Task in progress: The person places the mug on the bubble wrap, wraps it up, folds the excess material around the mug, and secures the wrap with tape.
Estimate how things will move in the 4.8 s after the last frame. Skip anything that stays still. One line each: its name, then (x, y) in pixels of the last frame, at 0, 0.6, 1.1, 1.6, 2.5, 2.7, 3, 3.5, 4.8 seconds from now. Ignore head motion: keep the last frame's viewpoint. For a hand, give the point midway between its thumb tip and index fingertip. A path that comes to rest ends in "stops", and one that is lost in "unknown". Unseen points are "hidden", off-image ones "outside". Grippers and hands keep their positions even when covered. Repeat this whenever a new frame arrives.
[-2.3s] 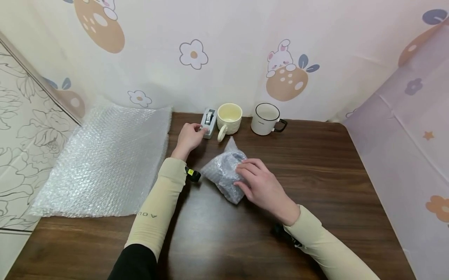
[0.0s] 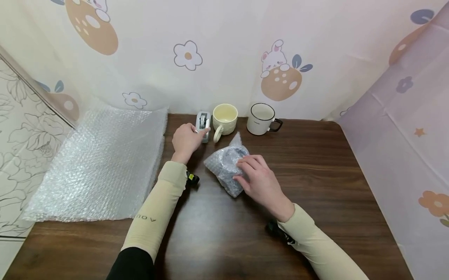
bubble-wrapped mug bundle: (227, 166) (228, 165) (228, 166) (227, 165) (227, 165) (227, 166) (231, 169) (236, 171) (238, 170)
left hand: (208, 131) (208, 139) (204, 141) (201, 142) (205, 142) (212, 140) (237, 155) (245, 158) (246, 152)

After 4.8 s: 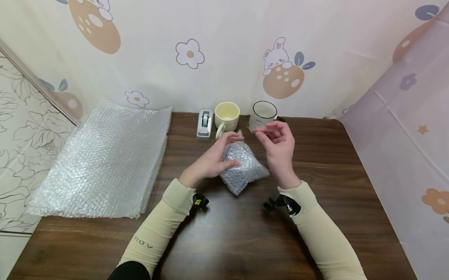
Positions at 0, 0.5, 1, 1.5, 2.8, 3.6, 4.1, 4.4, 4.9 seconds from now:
bubble-wrapped mug bundle: (241, 168) (240, 169) (238, 168) (237, 170) (238, 170) (237, 170) (232, 167) (230, 165) (251, 162)
left hand: (248, 150) (246, 159) (245, 159) (245, 163) (242, 158) (243, 151) (226, 145) (200, 152) (155, 175)
right hand: (270, 128) (258, 139) (249, 147) (250, 146) (248, 151) (249, 149) (240, 169) (242, 168) (264, 166)

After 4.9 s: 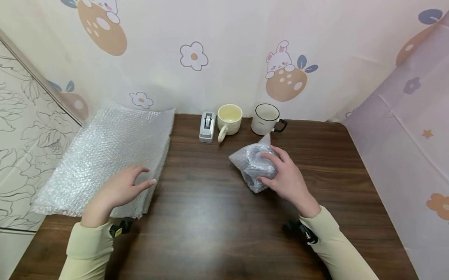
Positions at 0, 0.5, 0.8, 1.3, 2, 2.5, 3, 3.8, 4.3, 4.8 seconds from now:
bubble-wrapped mug bundle: (254, 163) (286, 157) (302, 155) (314, 154) (315, 154) (316, 155) (320, 149) stops
bubble wrap sheet: (109, 159) (109, 159) (109, 159) (110, 158) (115, 153) (123, 149) (162, 156) (192, 173) (195, 171) (218, 182)
bubble wrap sheet: hidden hidden hidden hidden hidden (87, 166) (87, 166) (87, 166) (87, 166) (119, 161)
left hand: (158, 175) (147, 176) (155, 179) (159, 179) (150, 176) (146, 171) (183, 194) (216, 222) (210, 216) (177, 164)
right hand: (267, 168) (302, 163) (318, 161) (331, 161) (332, 158) (329, 156) (317, 158) (255, 178) (251, 172) (270, 191)

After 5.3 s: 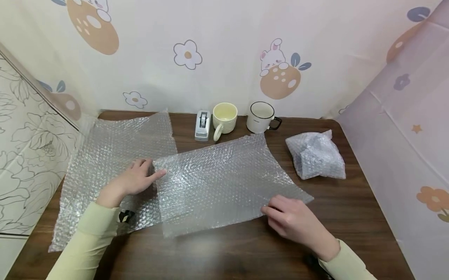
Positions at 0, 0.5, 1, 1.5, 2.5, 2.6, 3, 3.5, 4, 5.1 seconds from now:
white mug with black handle: (260, 117) (260, 117) (260, 117) (260, 117) (260, 117) (260, 117) (260, 117) (258, 119) (257, 112) (239, 162)
bubble wrap sheet: (223, 187) (232, 186) (229, 190) (233, 189) (235, 192) stops
bubble wrap sheet: (112, 171) (109, 161) stops
left hand: (163, 165) (156, 164) (163, 159) (195, 181) (209, 199) stops
right hand: (273, 215) (263, 227) (272, 210) (270, 216) (283, 134) (284, 122) (281, 119) (275, 125) (274, 120) (262, 172)

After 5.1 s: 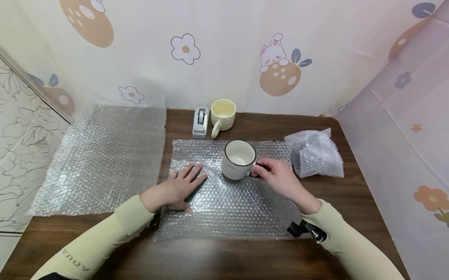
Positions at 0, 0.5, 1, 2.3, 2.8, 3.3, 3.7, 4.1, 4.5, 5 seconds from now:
white mug with black handle: (238, 160) (236, 169) (236, 169) (229, 168) stops
bubble wrap sheet: (234, 194) (234, 194) (234, 194) (224, 199) (222, 204) (223, 203) (223, 203) (225, 202) (226, 202) (228, 201)
left hand: (206, 194) (206, 194) (203, 188) (194, 143) (228, 156) (233, 176) (231, 171) stops
right hand: (260, 170) (257, 181) (257, 181) (254, 187) (249, 184) (250, 184) (249, 184) (249, 184) (253, 182) (275, 166)

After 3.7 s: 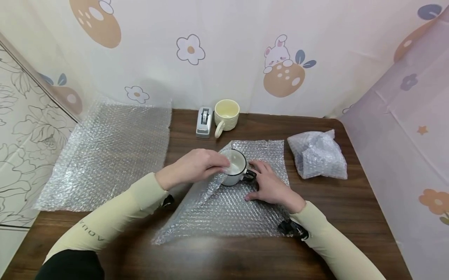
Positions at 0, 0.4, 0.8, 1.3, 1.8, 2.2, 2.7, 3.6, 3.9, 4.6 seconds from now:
right hand: (252, 184) (251, 184) (256, 182) (277, 166) (281, 154) (262, 166) (254, 169) (257, 167) (251, 170) (247, 172)

